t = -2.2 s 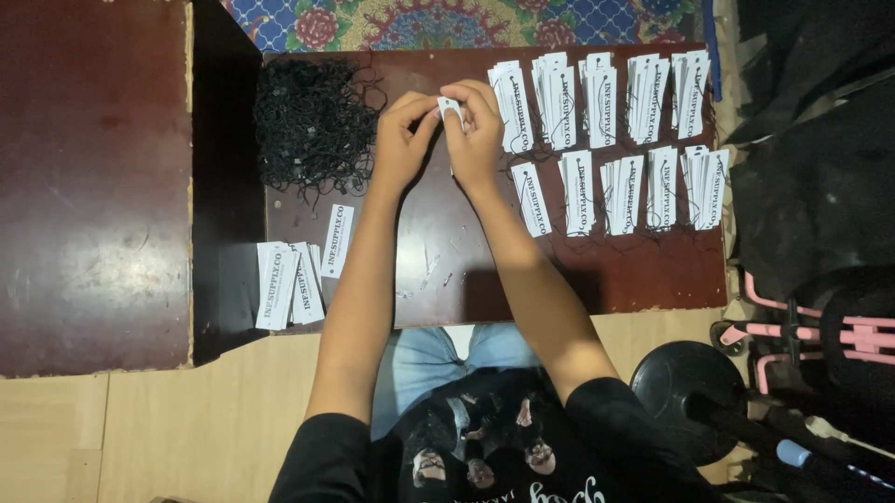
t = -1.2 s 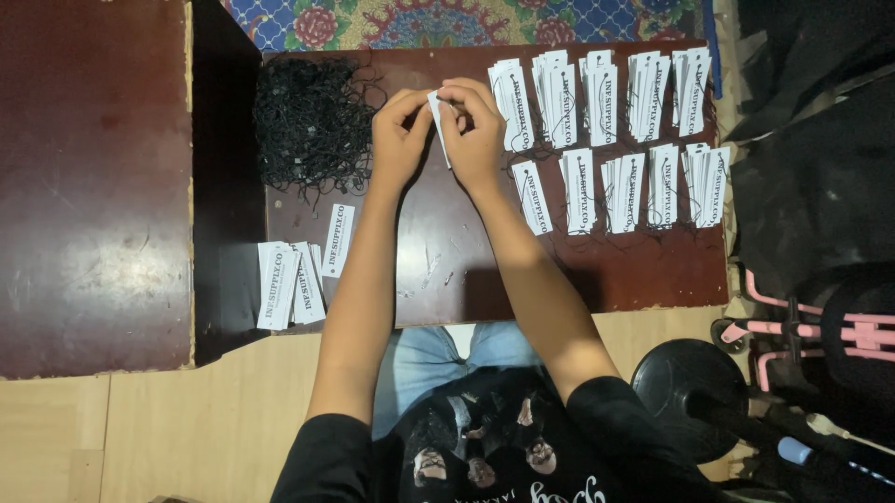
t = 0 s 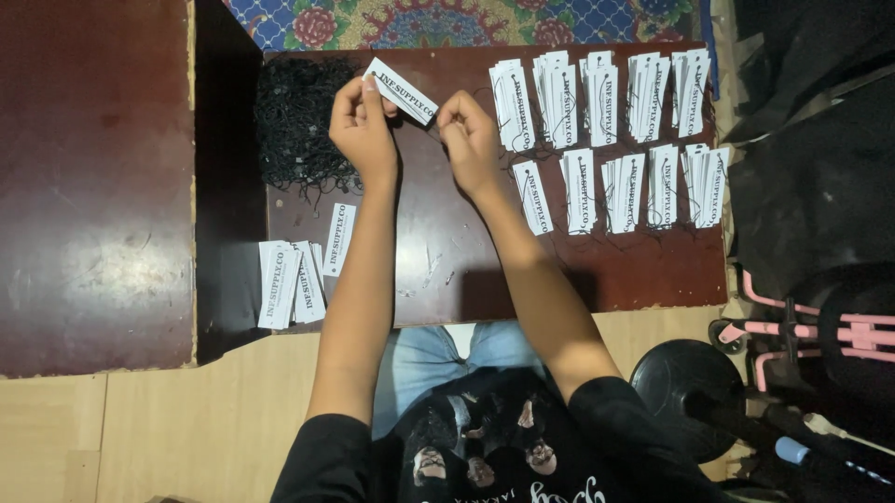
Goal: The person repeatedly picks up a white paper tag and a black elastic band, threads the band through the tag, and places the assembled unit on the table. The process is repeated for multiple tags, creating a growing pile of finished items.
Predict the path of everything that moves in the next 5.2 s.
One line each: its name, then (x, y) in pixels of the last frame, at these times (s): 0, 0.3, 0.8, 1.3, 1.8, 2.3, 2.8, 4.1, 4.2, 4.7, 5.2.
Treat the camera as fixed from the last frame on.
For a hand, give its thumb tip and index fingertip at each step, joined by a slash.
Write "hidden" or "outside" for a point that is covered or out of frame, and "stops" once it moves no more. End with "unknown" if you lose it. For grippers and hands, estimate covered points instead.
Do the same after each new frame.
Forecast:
white printed paper tag: (401, 91) (408, 96) (442, 96) (530, 197) stops
black elastic band: (417, 124) (416, 127) (463, 170) (510, 214) (504, 216) (504, 216) (504, 216) hidden hidden hidden hidden
black elastic band: hidden hidden hidden hidden hidden hidden (382, 124) (411, 119) (406, 116) (398, 129) (372, 128)
left hand: (367, 83)/(373, 79) (370, 82)/(379, 82) (370, 76)/(387, 76) (402, 79)/(415, 86) (381, 76)/(411, 88) (332, 93)/(375, 91) (316, 94)/(364, 96) (302, 86)/(343, 100) (316, 83)/(349, 87) (362, 99)/(371, 92) (330, 78)/(329, 61)
right hand: (449, 127)/(446, 133) (418, 129)/(431, 107) (459, 136)/(462, 124) (537, 227)/(542, 223) (522, 213)/(522, 215) (455, 148)/(470, 142) (393, 125)/(398, 126) (473, 89)/(466, 91) (439, 96)/(430, 105) (414, 119)/(404, 115) (378, 146)/(377, 142)

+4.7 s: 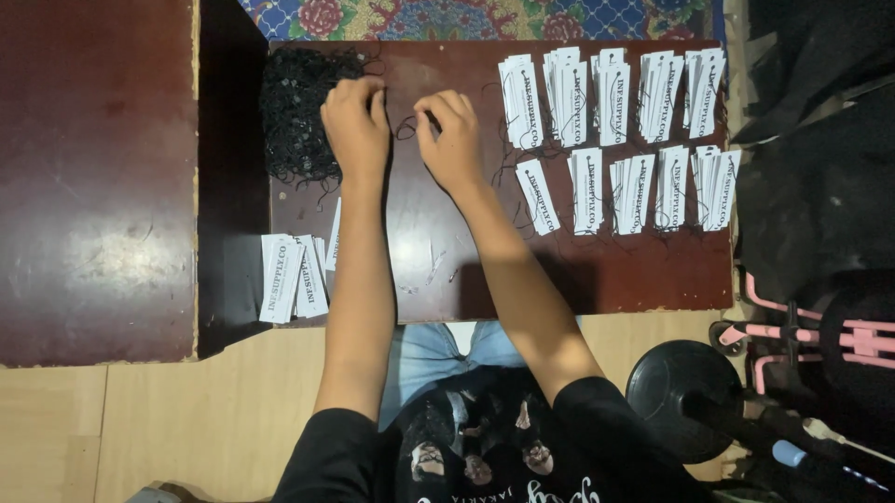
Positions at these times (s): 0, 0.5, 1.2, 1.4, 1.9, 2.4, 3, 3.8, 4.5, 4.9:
white printed paper tag: (334, 235) (334, 235) (334, 235) (334, 235) (334, 235) (334, 235) (341, 242) (374, 130) (441, 97) (456, 101)
black elastic band: (408, 126) (383, 125) (457, 84) (462, 104) (403, 121) hidden hidden hidden (416, 98) (420, 100)
left hand: (373, 94)/(382, 87) (342, 72)/(341, 55) (438, 101)/(439, 79) (421, 93)/(398, 127) (304, 84)/(320, 105) (435, 111)/(431, 129) (441, 102)/(427, 128) (438, 129)/(410, 126) (409, 81)/(415, 104) (416, 88)/(415, 83)
right hand: (425, 116)/(415, 112) (387, 142)/(387, 138) (482, 80)/(471, 71) (522, 84)/(514, 71) (440, 107)/(427, 105) (373, 144)/(373, 146) (333, 249)/(354, 199) (380, 134)/(396, 136) (444, 103)/(446, 88) (457, 103)/(458, 86)

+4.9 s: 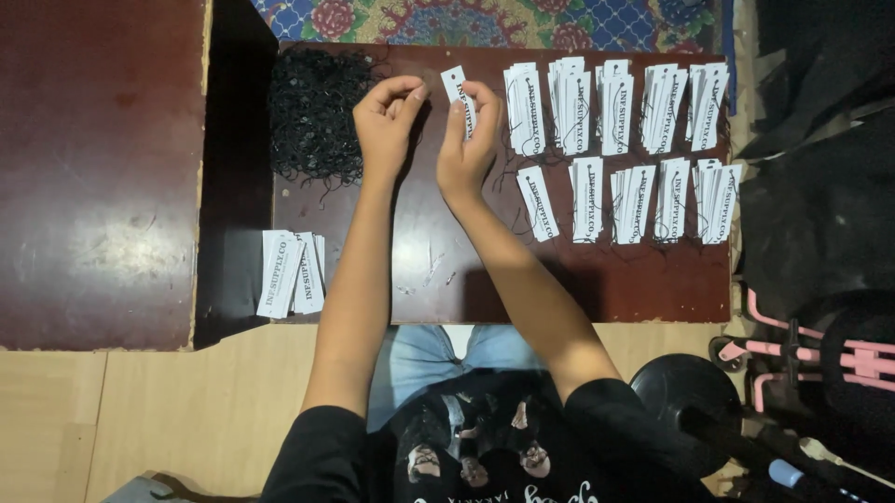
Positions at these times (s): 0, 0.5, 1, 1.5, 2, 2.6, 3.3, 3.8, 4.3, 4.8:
white printed paper tag: (460, 103) (458, 98) (441, 106) (433, 101) (441, 115) (398, 95) (430, 98) (541, 194) stops
black elastic band: (425, 102) (425, 107) (419, 120) hidden hidden (413, 136) (463, 187) (496, 221) stops
left hand: (422, 90)/(421, 85) (419, 87)/(419, 79) (419, 88)/(425, 89) (427, 91)/(430, 92) (430, 93)/(436, 90) (371, 74)/(377, 73) (391, 82)/(402, 83) (411, 85)/(424, 90) (399, 83)/(416, 89) (394, 80)/(413, 85)
right hand: (461, 106)/(463, 89) (456, 99)/(456, 79) (436, 107)/(435, 86) (444, 102)/(438, 96) (452, 103)/(448, 108) (511, 119)/(507, 124) (431, 121)/(443, 106) (529, 208)/(549, 205) (518, 195)/(547, 191) (524, 187)/(542, 181)

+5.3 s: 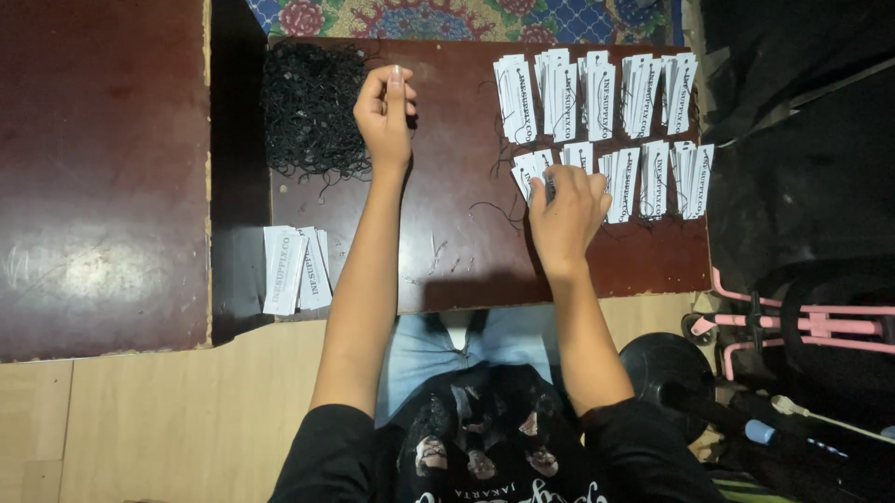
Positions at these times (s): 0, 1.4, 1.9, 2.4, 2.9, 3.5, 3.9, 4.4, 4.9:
black elastic band: hidden hidden (394, 123) (411, 114) (428, 121) (438, 97) (427, 104) (427, 115) (440, 133)
left hand: (394, 75)/(410, 79) (402, 77)/(416, 82) (349, 73)/(369, 83) (392, 75)/(404, 84) (388, 82)/(395, 101) (433, 96)/(442, 100) (419, 91)/(426, 88) (413, 88)/(420, 84) (430, 98)/(438, 95)
right hand: (535, 180)/(545, 176) (521, 170)/(535, 170) (440, 156)/(444, 126) (427, 112)/(422, 117) (516, 94)/(507, 93) (447, 102)/(440, 105) (437, 110)/(430, 110) (383, 156)/(382, 163) (297, 285)/(282, 229)

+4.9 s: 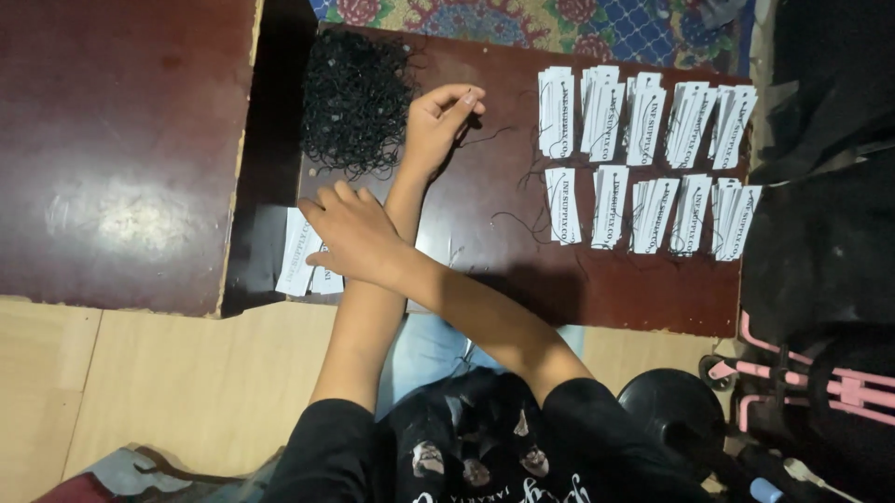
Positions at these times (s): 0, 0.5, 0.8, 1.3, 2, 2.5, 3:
black elastic band: (477, 134) (478, 139) (480, 139) (481, 140) (500, 130) stops
white printed paper tag: hidden hidden hidden hidden (348, 213) (364, 228) (371, 226)
left hand: (472, 97)/(481, 95) (474, 95)/(483, 93) (475, 96)/(484, 94) (477, 98)/(485, 96) (494, 122)/(494, 119) stops
right hand: (314, 266)/(307, 209) (339, 226)/(300, 205) (291, 303)/(286, 192) (295, 282)/(280, 192) (346, 268)/(333, 191) (360, 234)/(354, 180) (376, 194)/(372, 184)

